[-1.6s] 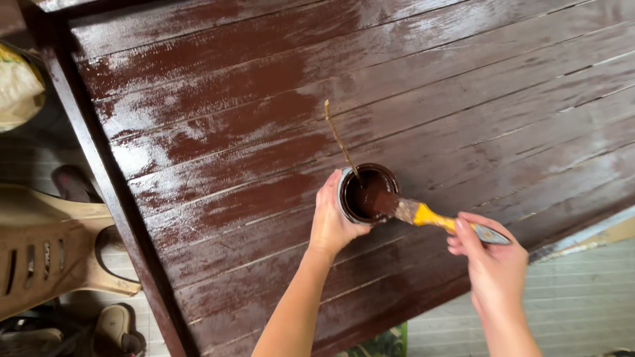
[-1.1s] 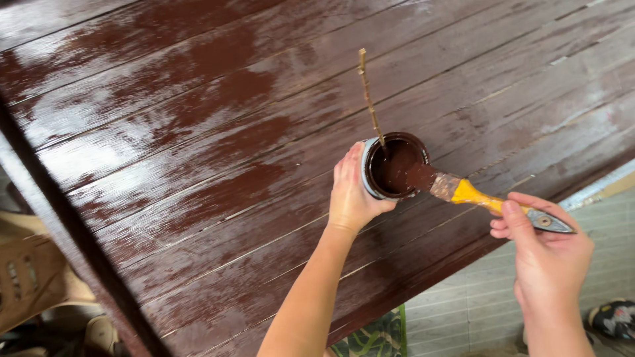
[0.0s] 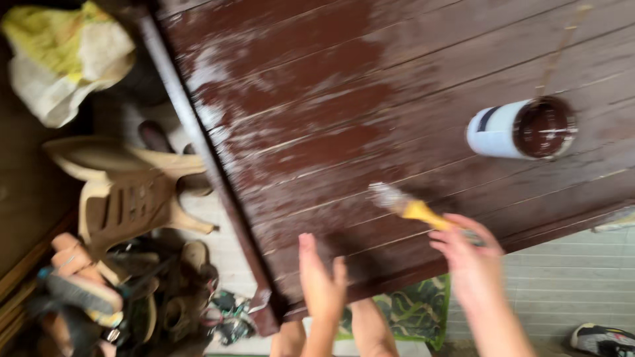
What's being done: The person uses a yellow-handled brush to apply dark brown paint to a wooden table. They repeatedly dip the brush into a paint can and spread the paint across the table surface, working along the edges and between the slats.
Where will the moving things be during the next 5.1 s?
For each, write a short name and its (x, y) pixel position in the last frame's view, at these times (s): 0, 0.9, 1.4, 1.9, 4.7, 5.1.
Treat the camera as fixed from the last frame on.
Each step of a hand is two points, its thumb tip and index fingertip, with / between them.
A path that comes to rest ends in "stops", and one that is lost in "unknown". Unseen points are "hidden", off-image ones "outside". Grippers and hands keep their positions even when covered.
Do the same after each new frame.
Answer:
yellow-handled paintbrush: (423, 213) (293, 209) (278, 213) (283, 209) (343, 191) (404, 178)
left hand: (338, 257)/(307, 233) (259, 275)/(238, 253) (259, 277)/(243, 255) (259, 280)/(244, 258) (258, 284)/(246, 260) (257, 288)/(246, 265)
right hand: (452, 229)/(449, 217) (299, 216)/(303, 209) (291, 212)/(295, 204) (285, 217)/(290, 208) (346, 209)/(346, 205) (416, 177)/(416, 172)

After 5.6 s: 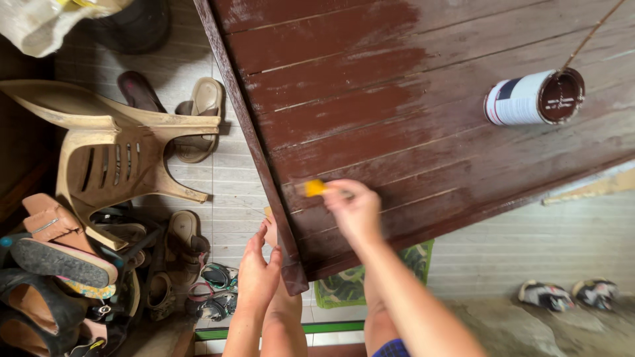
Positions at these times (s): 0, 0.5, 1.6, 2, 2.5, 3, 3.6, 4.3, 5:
yellow-handled paintbrush: (317, 188) (567, 146) (571, 143) (537, 147) (509, 168) (315, 218) (308, 219) (288, 214) (288, 213)
left hand: (277, 249)/(264, 226) (349, 237)/(335, 217) (413, 228)/(395, 206) (402, 230)/(385, 209) (348, 259)/(329, 242) (306, 295)/(290, 277) (291, 302)/(279, 283) (292, 296)/(277, 277) (290, 302)/(277, 282)
right hand: (330, 192)/(331, 186) (591, 155)/(596, 151) (592, 142)/(596, 141) (555, 159)/(561, 146) (542, 182)/(533, 178) (335, 218)/(333, 210) (321, 217)/(322, 211) (305, 211)/(306, 204) (305, 210)/(308, 205)

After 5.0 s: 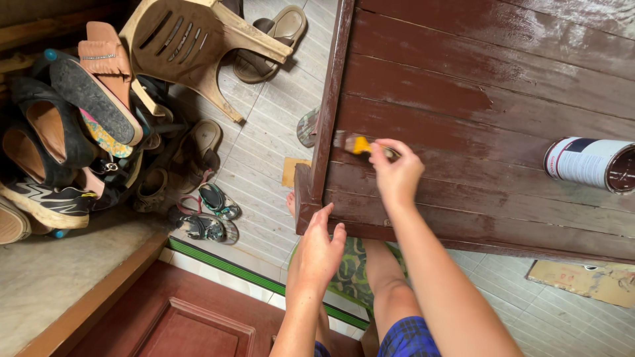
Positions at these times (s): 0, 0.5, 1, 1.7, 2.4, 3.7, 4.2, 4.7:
yellow-handled paintbrush: (363, 146) (343, 165) (408, 173) (413, 150) outside outside outside (539, 208)
left hand: (340, 224)/(329, 203) (340, 229)/(328, 207) (347, 232)/(335, 211) (354, 231)/(342, 211) (407, 220)/(397, 199) (477, 213)/(470, 189) (472, 216)/(466, 191) (381, 233)/(374, 210)
right hand: (384, 149)/(386, 148) (359, 173)/(362, 168) (416, 183)/(420, 179) (417, 161)/(424, 154) outside outside outside (560, 230)/(550, 226)

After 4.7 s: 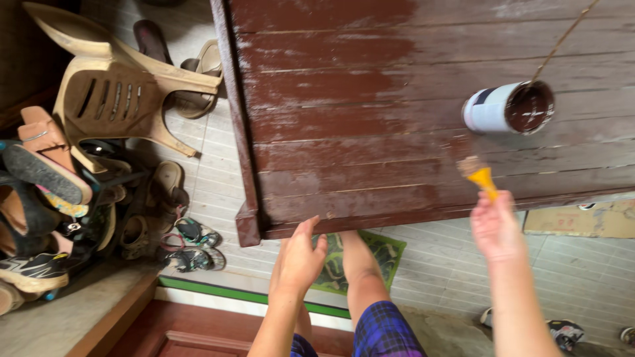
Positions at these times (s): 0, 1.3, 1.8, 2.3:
yellow-handled paintbrush: (482, 178) (320, 228) (308, 229) (297, 236)
left hand: (323, 236)/(315, 216) (283, 260)/(279, 241) (286, 259)/(279, 237) (291, 260)/(283, 238)
right hand: (504, 195)/(497, 193) (324, 232)/(328, 227) (323, 236)/(327, 231) (309, 247)/(311, 241)

